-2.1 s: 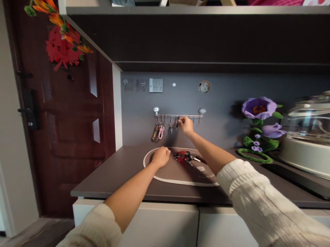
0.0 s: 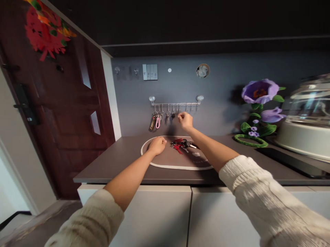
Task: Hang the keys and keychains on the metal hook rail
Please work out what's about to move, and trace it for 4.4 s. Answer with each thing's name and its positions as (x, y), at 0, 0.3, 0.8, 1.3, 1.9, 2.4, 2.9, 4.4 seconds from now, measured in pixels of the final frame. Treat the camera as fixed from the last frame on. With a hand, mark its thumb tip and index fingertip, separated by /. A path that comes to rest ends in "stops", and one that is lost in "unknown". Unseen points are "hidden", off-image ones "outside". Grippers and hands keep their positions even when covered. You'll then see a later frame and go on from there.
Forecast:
left hand: (165, 141)/(166, 144) (165, 142)/(166, 144) (171, 140)/(173, 141) (173, 145)/(174, 145) (171, 139)/(173, 139) (169, 135)/(172, 136) (169, 134)/(173, 134) (176, 137)/(177, 138)
right hand: (179, 116)/(177, 117) (180, 124)/(179, 124) (184, 136)/(182, 137) (183, 139)/(179, 140) (181, 139)/(178, 141) (176, 142)/(174, 144) (174, 143)/(173, 147) (184, 130)/(182, 132)

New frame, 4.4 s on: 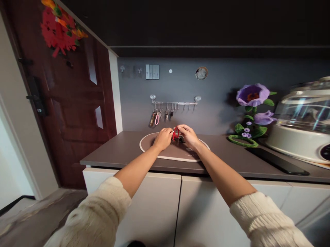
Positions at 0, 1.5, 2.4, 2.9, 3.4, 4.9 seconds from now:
keys with red strap: (175, 136) (182, 128) (178, 114) (177, 113) (177, 115) (175, 117)
left hand: (172, 133)/(174, 134) (171, 133)/(171, 134) (166, 134)/(167, 135) (166, 134)/(167, 135) (166, 134)/(167, 135) (168, 138)/(168, 140)
right hand: (179, 126)/(178, 128) (181, 120)/(181, 117) (178, 110)/(177, 109) (179, 111)/(176, 109) (178, 113)/(176, 112) (181, 129)/(179, 128)

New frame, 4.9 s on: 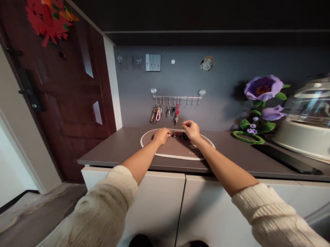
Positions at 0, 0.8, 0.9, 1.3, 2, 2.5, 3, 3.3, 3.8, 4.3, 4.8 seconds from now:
small round black-headed key: (172, 135) (171, 135) (171, 135) (171, 133) (173, 131) (176, 128) (183, 115) (183, 109) stops
left hand: (170, 135)/(170, 136) (169, 132)/(171, 134) (169, 131)/(171, 133) (169, 128)/(171, 130) (171, 127)/(172, 129) (170, 128)/(172, 129) (173, 131)/(174, 133) stops
right hand: (184, 126)/(182, 124) (180, 129)/(178, 127) (178, 130)/(176, 128) (174, 131)/(174, 131) (174, 129)/(175, 130) (178, 126)/(178, 128) (186, 114)/(185, 115) (185, 108)/(185, 109) (183, 105)/(183, 106) stops

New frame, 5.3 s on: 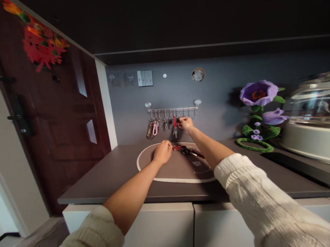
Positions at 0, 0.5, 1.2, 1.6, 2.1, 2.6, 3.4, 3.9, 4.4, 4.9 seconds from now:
key bunch with brown leather strap: (190, 151) (190, 151) (192, 151) (189, 151) (187, 152) (184, 151) (185, 153) (187, 149) (192, 142) (190, 128)
left hand: (170, 146)/(171, 147) (171, 147)/(172, 148) (189, 151)/(185, 153) (185, 152)/(183, 153) (181, 147)/(182, 149) (180, 143)/(182, 145) (181, 141)/(184, 143) (181, 141)/(183, 143) (180, 141)/(181, 144) (179, 141)/(180, 144)
right hand: (180, 120)/(179, 120) (185, 127)/(184, 126) (193, 144)/(191, 144) (193, 146)/(189, 145) (192, 146)/(189, 145) (186, 146)/(184, 146) (185, 148)/(185, 148) (188, 142)/(189, 143) (193, 135)/(193, 136) (191, 119)/(194, 121)

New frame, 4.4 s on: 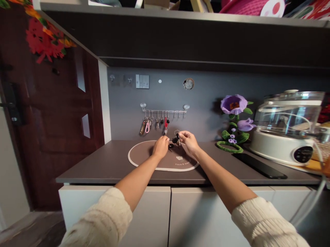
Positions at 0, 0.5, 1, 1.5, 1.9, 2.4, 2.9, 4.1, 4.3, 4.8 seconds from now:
key bunch with brown leather strap: (177, 139) (177, 128) (175, 126) stops
left hand: (168, 139)/(169, 142) (167, 138)/(168, 141) (165, 138)/(166, 141) (165, 138)/(166, 140) (164, 138)/(165, 141) (163, 137)/(164, 140) (161, 137)/(162, 139) (161, 140)/(162, 141) (161, 140)/(162, 142) (164, 141)/(164, 142)
right hand: (178, 133)/(179, 135) (178, 121)/(181, 122) (177, 120)/(178, 119) (175, 118)/(176, 118) (176, 121)/(176, 120) (177, 122)/(177, 122) (177, 126)/(177, 125) (175, 146)/(172, 143) (175, 146)/(172, 144) (175, 141)/(173, 141)

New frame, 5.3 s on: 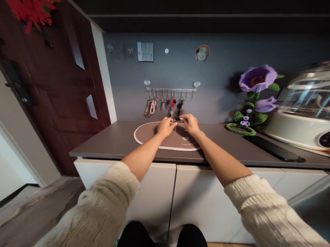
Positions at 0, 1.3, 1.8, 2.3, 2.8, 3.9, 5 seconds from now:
key ring with dark and silver keys: (176, 121) (174, 124) (174, 123) (176, 123) (181, 117) (190, 105) (187, 106)
left hand: (176, 124)/(174, 123) (171, 117)/(173, 119) (172, 117)/(173, 118) (174, 118)/(175, 119) (173, 119)/(174, 123) stops
right hand: (181, 118)/(178, 117) (176, 124)/(175, 123) (177, 119)/(176, 119) (177, 119)/(178, 120) (183, 114)/(183, 117) (192, 96)/(192, 99) (190, 102)/(189, 103)

